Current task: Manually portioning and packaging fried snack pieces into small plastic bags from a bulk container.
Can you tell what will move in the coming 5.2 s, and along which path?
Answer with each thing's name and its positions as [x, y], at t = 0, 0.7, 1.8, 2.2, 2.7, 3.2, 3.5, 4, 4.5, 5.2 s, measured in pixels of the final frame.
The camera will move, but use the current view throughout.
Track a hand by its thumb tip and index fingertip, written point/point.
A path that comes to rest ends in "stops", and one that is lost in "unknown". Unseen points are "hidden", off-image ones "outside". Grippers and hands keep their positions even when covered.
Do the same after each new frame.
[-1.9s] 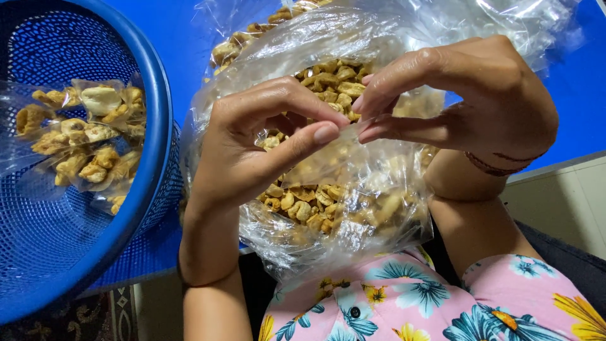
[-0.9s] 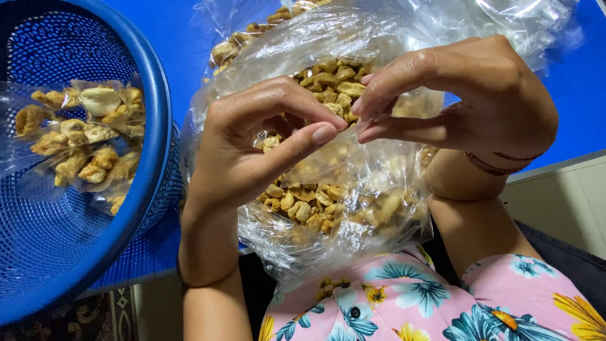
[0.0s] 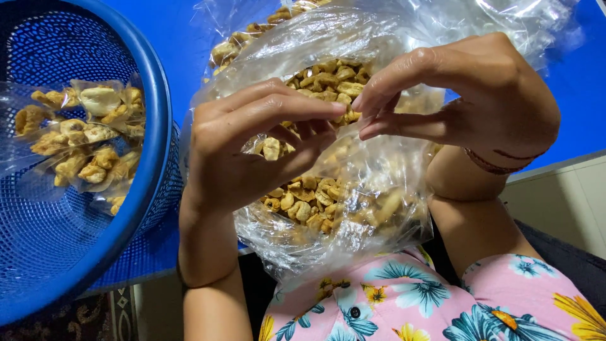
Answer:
small clear plastic bag: [336, 152] [337, 143] [328, 163] [323, 166] [313, 127] [285, 108] [276, 109] [280, 114] stops
golden fried snack piece: hidden hidden hidden hidden hidden hidden [326, 110] [330, 112] [287, 113] [289, 115]
left hand: [337, 135]/[337, 115] [323, 126]/[321, 104] [335, 153]/[337, 136] [327, 151]/[327, 150] [314, 113]/[321, 100] [282, 95]/[292, 85] [266, 90]/[273, 84] [261, 98]/[281, 91] [280, 95]/[286, 76] [280, 93]/[289, 77]
right hand: [369, 139]/[367, 103] [361, 142]/[343, 120] [350, 136]/[350, 124] [336, 175]/[340, 164] [329, 169]/[323, 137] [319, 172]/[282, 140] [352, 133]/[335, 107] [329, 121]/[316, 110] [290, 118]/[305, 116] [302, 119]/[297, 105]

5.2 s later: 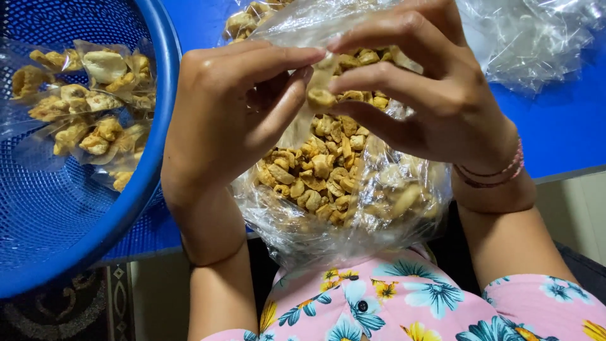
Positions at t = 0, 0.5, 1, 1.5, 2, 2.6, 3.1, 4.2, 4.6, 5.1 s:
small clear plastic bag: [312, 95] [323, 108] [333, 119] [326, 120] [371, 87] [338, 56] [335, 82] [331, 65] [340, 75] [341, 80]
golden fried snack piece: [321, 99] [361, 89] [374, 116] [348, 95] [370, 83] [336, 40] [313, 91] [289, 83] [295, 87] [296, 90]
golden fried snack piece: hidden hidden hidden hidden hidden hidden hidden [381, 39] [390, 51] [385, 60]
left hand: [311, 72]/[323, 55] [313, 77]/[333, 57] [321, 90]/[342, 79] [329, 95]/[354, 67] [378, 88]/[394, 54] [296, 63]/outside [318, 79]/[316, 57] [272, 70]/[264, 54] [281, 78]/[276, 60] [285, 82]/[282, 63]
right hand: [334, 105]/[330, 88] [385, 103]/[387, 67] [395, 119]/[398, 96] [365, 101]/[368, 88] [371, 115]/[360, 97] [395, 39]/[378, 14] [387, 89]/[330, 97] [382, 52]/[400, 32] [393, 58]/[403, 44] [390, 71]/[403, 52]

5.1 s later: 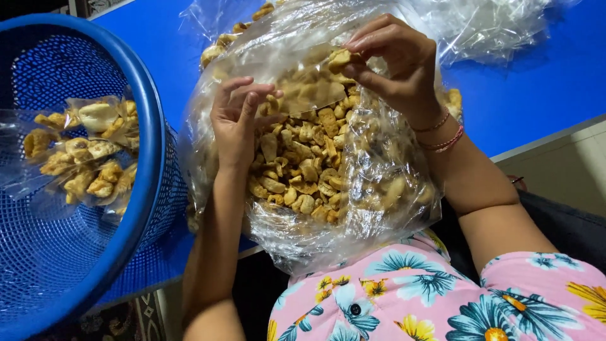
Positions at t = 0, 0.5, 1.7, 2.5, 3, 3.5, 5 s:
small clear plastic bag: [305, 87] [302, 87] [306, 87] [307, 85] [302, 101] [299, 103] [295, 86]
golden fried snack piece: [340, 61] [342, 52] [342, 52] [342, 49] [299, 98] [284, 109] [259, 101]
left hand: [255, 99]/[251, 83] [254, 98]/[250, 83] [257, 98]/[251, 84] [263, 98]/[257, 84] [270, 99]/[265, 87] [268, 98]/[267, 86] [256, 101]/[244, 83]
right hand: [347, 70]/[353, 50] [348, 58]/[355, 40] [349, 52]/[354, 42] [339, 60]/[359, 42] [313, 109]/[303, 98] [314, 118]/[296, 108] [354, 61]/[364, 56]

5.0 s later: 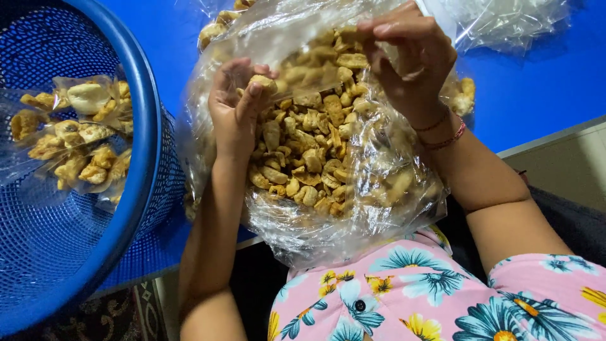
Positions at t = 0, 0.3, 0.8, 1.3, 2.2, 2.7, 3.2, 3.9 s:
small clear plastic bag: [303, 71] [300, 77] [297, 78] [299, 78] [304, 67] [311, 70] [304, 82] [307, 83]
golden fried snack piece: [262, 86] [265, 88] [263, 86] [264, 85] [264, 83] [275, 88] [279, 83] [284, 80]
golden fried snack piece: hidden hidden hidden hidden [345, 36] [336, 48] [303, 76] [301, 86]
left hand: [259, 86]/[247, 66] [261, 88]/[251, 67] [258, 87]/[249, 68] [258, 86]/[249, 66] [265, 89]/[248, 67] [280, 93]/[264, 73] [286, 99]/[275, 75] [286, 98]/[274, 73]
right hand: [369, 45]/[382, 39] [339, 72]/[347, 51] [342, 99]/[329, 56] [329, 87]/[322, 79] [363, 37]/[359, 28] [349, 49]/[359, 36] [322, 100]/[312, 86] [325, 91]/[316, 80]

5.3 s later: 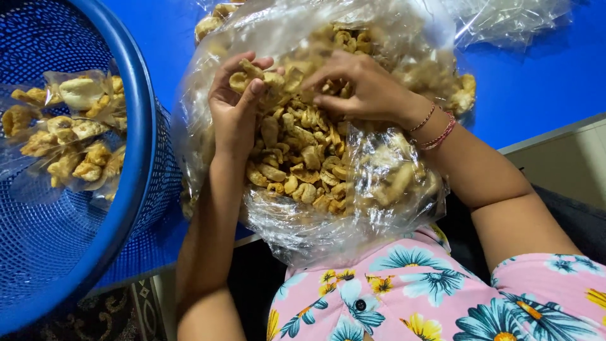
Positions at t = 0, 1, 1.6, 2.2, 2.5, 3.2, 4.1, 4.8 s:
small clear plastic bag: [282, 80] [298, 82] [287, 78] [276, 74] [291, 67] [293, 89] [266, 81] [266, 80]
golden fried snack piece: [241, 81] [264, 92] [239, 86] [229, 81] [236, 84] [260, 98] [225, 90] [225, 90]
golden fried snack piece: [258, 72] [279, 83] [258, 77] [245, 69] [253, 75] [278, 92] [241, 78] [241, 78]
curved fried snack piece: hidden hidden hidden [335, 60] [350, 39] [301, 90] [266, 69] [267, 70]
left hand: [261, 84]/[251, 61] [290, 99]/[280, 78] [273, 91]/[260, 71] [258, 82]/[243, 57] [271, 88]/[256, 64] [296, 104]/[286, 78] [261, 91]/[244, 62] [260, 91]/[245, 62]
right hand: [315, 104]/[303, 92] [328, 88]/[322, 74] [346, 41]/[345, 44] [322, 61]/[324, 57] [365, 44]/[367, 34] [317, 100]/[320, 86] [319, 102]/[310, 66] [317, 102]/[309, 96]

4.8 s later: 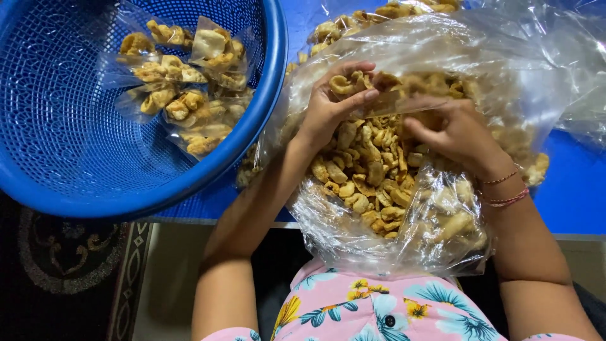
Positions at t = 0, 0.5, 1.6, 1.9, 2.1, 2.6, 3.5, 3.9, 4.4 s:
small clear plastic bag: [381, 90] [379, 93] [403, 100] [405, 101] [403, 103] [389, 104] [359, 72] [367, 73] [371, 71]
golden fried snack piece: [341, 85] [341, 85] [355, 92] [359, 95] [359, 96] [363, 101] [335, 77] [340, 74] [341, 74]
golden fried snack piece: [360, 81] [360, 80] [374, 90] [377, 95] [377, 95] hidden hidden hidden hidden
curved fried snack piece: [386, 81] [386, 81] [400, 98] [403, 103] [402, 104] [395, 105] [383, 66] [395, 67] [396, 69]
golden fried snack piece: hidden hidden [446, 97] [433, 100] [427, 104] [410, 106] [369, 52] [377, 54] [378, 55]
elongated fried snack piece: hidden hidden hidden hidden hidden hidden [420, 123] [434, 82] [425, 104]
left hand: [373, 97]/[369, 69] [372, 95]/[368, 68] [385, 109]/[384, 84] [389, 112]/[387, 89] [391, 114]/[389, 89] [393, 120]/[390, 94] [362, 91]/[349, 41] [369, 90]/[358, 42] [368, 91]/[362, 47]
right hand: [406, 126]/[399, 118] [402, 134]/[397, 118] [461, 98]/[465, 95] [449, 102]/[462, 98] [437, 105]/[452, 101] [412, 119]/[411, 109] [405, 133]/[405, 126] [445, 84]/[455, 85] [413, 123]/[414, 98]

